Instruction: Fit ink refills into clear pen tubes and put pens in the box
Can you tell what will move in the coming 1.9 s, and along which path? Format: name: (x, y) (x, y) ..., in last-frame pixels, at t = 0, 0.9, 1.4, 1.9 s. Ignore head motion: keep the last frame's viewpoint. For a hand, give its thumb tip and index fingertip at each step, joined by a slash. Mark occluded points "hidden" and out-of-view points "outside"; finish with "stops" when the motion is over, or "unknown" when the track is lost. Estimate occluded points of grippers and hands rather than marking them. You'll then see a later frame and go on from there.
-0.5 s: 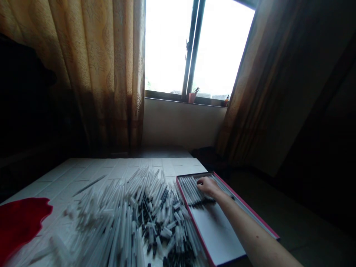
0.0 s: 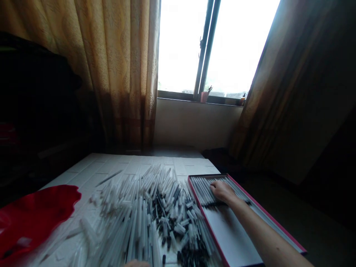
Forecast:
right hand: (209, 188)/(209, 185) (144, 218)/(148, 220) (144, 226)/(151, 221) (142, 219)/(146, 217)

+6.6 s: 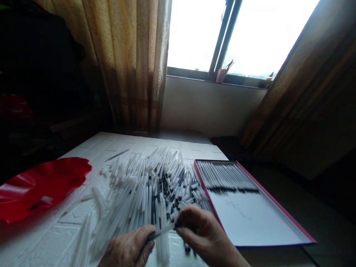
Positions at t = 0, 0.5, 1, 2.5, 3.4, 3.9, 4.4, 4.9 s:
right hand: (177, 231)/(179, 229) (178, 232)/(180, 232) (179, 233)/(180, 232) (176, 226)/(184, 245) (176, 226)/(186, 245) (181, 235)/(179, 238) (176, 227)/(184, 245) (180, 233)/(177, 233)

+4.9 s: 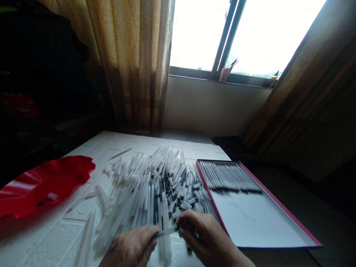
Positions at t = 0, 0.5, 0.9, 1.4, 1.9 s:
clear pen tube with ink refill: (166, 232) (168, 233) (167, 233) (168, 235) (161, 224)
left hand: (155, 242)/(162, 236) (154, 242)/(162, 238) (154, 241)/(162, 239) (155, 242)/(164, 237) (146, 219)/(146, 217)
right hand: (182, 232)/(180, 232) (180, 225)/(186, 245) (184, 233)/(179, 234) (179, 230)/(185, 242) (190, 231)/(192, 241)

